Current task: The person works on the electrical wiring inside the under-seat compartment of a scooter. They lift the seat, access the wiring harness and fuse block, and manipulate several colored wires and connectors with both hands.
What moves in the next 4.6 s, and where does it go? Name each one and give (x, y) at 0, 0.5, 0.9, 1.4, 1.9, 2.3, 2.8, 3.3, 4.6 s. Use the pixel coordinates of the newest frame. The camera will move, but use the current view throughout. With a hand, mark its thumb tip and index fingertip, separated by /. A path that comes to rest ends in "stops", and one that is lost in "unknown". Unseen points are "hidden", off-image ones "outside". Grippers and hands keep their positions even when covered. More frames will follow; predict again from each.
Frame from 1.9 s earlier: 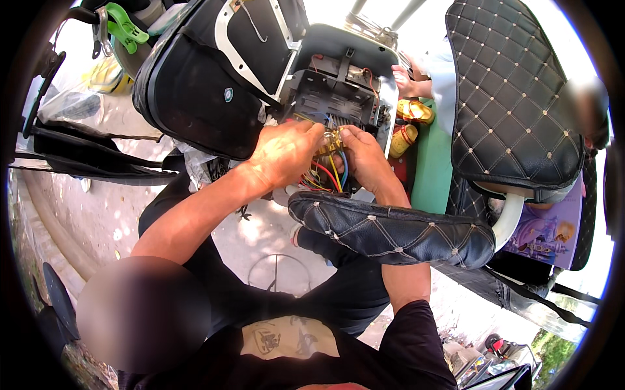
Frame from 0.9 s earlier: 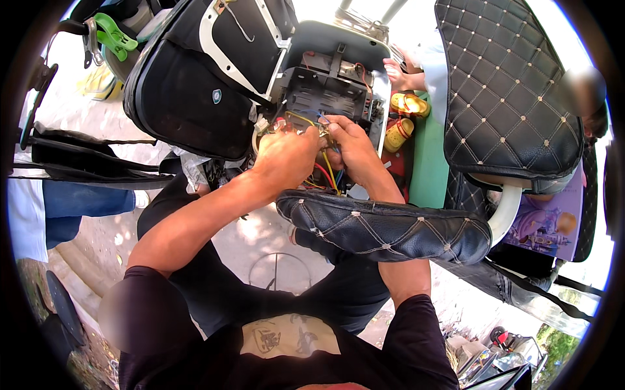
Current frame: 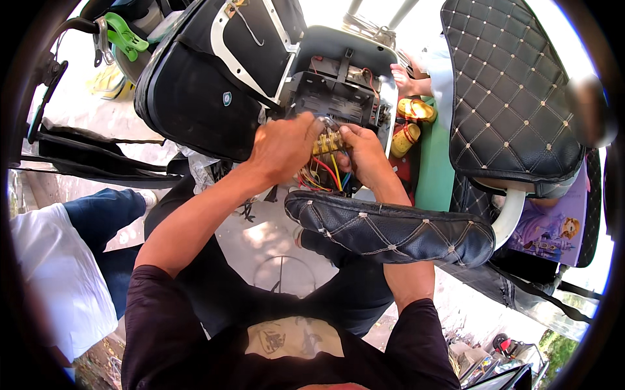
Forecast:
small metal wrench: (324, 123) (320, 138) (320, 139) (328, 141) (326, 132) (317, 140) (322, 147) stops
left hand: (318, 127)/(304, 135) (316, 143)/(303, 148) (310, 148)/(303, 147) (318, 148)/(308, 145) (321, 135)/(307, 133) (309, 146)/(299, 147) (310, 156)/(304, 154) (310, 150)/(304, 148) (319, 153)/(308, 152)

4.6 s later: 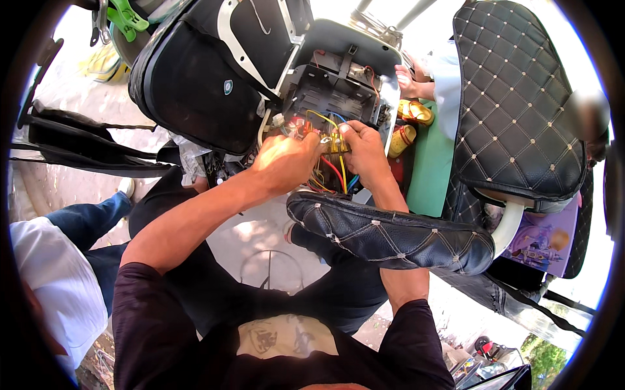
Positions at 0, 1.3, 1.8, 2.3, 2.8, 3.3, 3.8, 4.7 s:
small metal wrench: (324, 139) (315, 144) (315, 139) (326, 136) (327, 138) (333, 140) (328, 124) (333, 129)
left hand: (319, 150)/(307, 147) (307, 152)/(297, 150) (309, 143)/(298, 141) (317, 144)/(307, 142) (307, 144)/(308, 140) (321, 148)/(312, 141) (319, 127)/(306, 125) (318, 146)/(313, 141)

